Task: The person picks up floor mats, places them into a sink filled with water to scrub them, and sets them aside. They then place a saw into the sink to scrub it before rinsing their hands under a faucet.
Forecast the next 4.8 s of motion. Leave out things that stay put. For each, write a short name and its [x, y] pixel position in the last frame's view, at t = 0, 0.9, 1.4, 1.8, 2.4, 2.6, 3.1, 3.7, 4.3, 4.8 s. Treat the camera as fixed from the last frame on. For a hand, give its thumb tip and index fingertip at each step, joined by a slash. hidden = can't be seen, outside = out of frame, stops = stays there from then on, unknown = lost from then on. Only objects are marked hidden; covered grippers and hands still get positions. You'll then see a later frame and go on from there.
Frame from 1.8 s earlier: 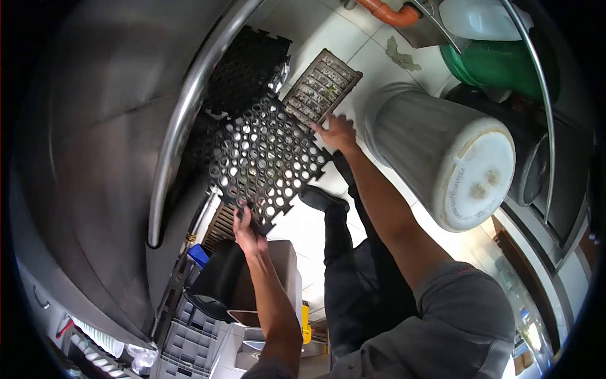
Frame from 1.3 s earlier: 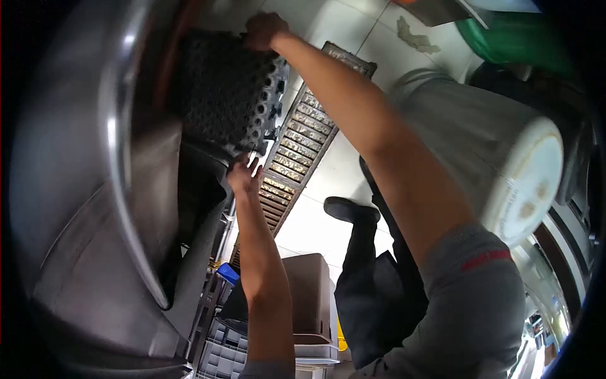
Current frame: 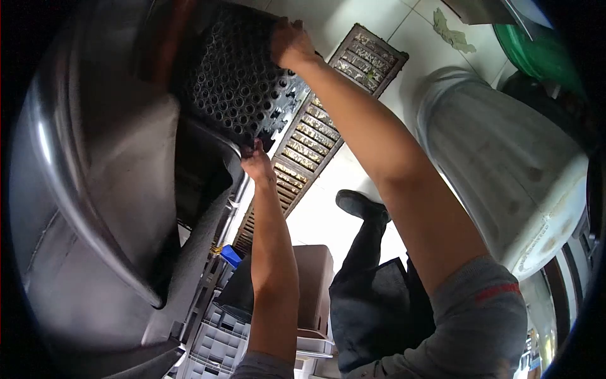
black perforated rubber mat: [237, 78] [123, 345] stops
stack of black perforated mats: hidden [68, 136] [68, 136] [68, 139] [54, 162] [53, 167] [50, 180] [37, 229] hidden hidden
stack of black perforated mats: hidden hidden hidden hidden hidden hidden hidden [88, 200] [79, 266] [62, 331]
left hand: [256, 145]/[247, 137] outside [87, 186]/[99, 182] [93, 191]/[103, 178] [87, 203]/[92, 194] [78, 212]/[87, 200] [52, 207]/[64, 197] [55, 241]/[60, 229] [60, 312]/[58, 299] unknown

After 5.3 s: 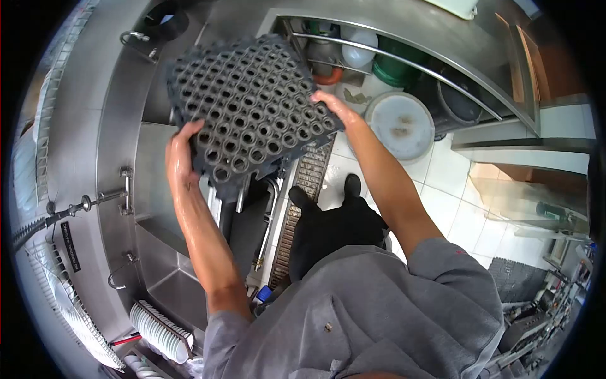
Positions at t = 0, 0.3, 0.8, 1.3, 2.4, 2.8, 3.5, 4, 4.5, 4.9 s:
stack of black perforated mats: [248, 109] [310, 113] [309, 142] [305, 147] [266, 148] [267, 149] [264, 142] [264, 142] [264, 142] hidden
stack of black perforated mats: [248, 102] [300, 60] [326, 111] [326, 111] [326, 111] [326, 111] [340, 113] [334, 112] [319, 122] [283, 138]
left hand: [197, 122]/[204, 122] [280, 99]/[272, 98] [288, 141]/[284, 135] [293, 144]/[286, 137] [291, 173]/[274, 163] [277, 171]/[267, 163] [325, 105]/[310, 101] [321, 106]/[316, 108] [306, 118]/[299, 121] [272, 171]/[271, 168]
right hand: [310, 97]/[303, 104] [352, 124]/[345, 126] [337, 155]/[333, 154] [330, 153]/[327, 153] [282, 130]/[282, 127] [290, 126]/[294, 123] [347, 124]/[356, 130] [348, 130]/[347, 132] [344, 140]/[340, 140] [304, 135]/[308, 135]

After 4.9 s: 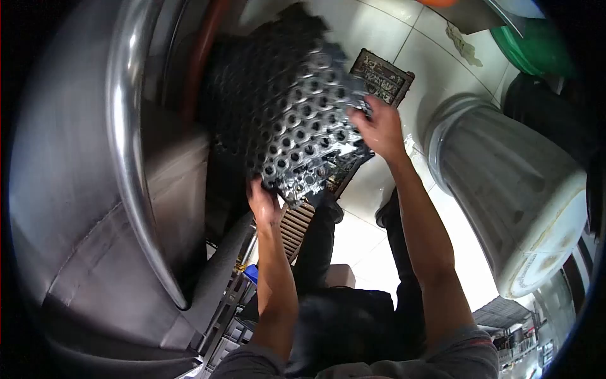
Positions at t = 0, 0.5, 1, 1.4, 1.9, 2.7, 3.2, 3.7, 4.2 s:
stack of black perforated mats: [289, 114] [255, 121] [252, 115] [275, 145] stops
left hand: [259, 174]/[259, 161] [254, 179]/[244, 168] [253, 186]/[254, 180] [289, 339]/[243, 314] outside [156, 361]/[156, 359] stops
right hand: [350, 110]/[360, 108] [331, 90]/[339, 86] [315, 129]/[326, 128] [417, 198]/[417, 176] unknown

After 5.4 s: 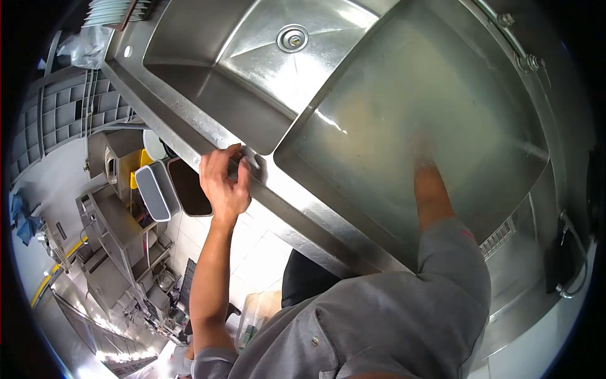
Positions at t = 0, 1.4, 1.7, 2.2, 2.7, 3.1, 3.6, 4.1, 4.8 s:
small white plastic wad: hidden hidden [438, 124] [468, 183] [454, 282] [453, 288] stops
left hand: [244, 161]/[240, 148] [238, 166]/[232, 150] [236, 171]/[230, 155] [252, 167]/[247, 146] [252, 159]/[244, 141] [251, 166]/[239, 149] [249, 169]/[242, 152] [254, 163]/[248, 149] [247, 164]/[242, 146]
right hand: [411, 134]/[415, 125] [419, 129]/[422, 122] [436, 130]/[439, 124] [460, 216]/[467, 210] [441, 303]/[450, 297] [463, 295]/[473, 285] [416, 152]/[419, 147] [402, 132]/[405, 128] [405, 137]/[408, 133]

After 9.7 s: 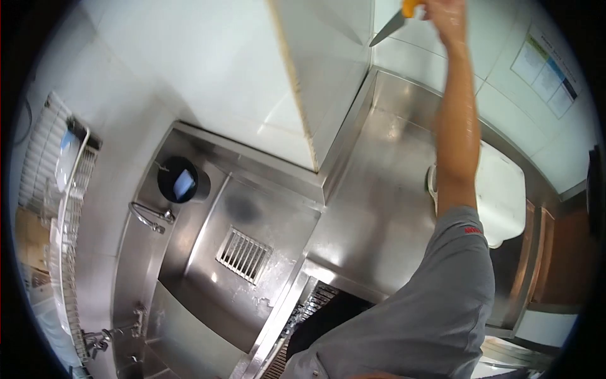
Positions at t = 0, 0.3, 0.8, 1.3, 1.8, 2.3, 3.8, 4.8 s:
large knife with yellow handle: hidden [452, 127] [179, 337] [195, 349] [202, 348] [210, 345] [226, 339] [217, 339]

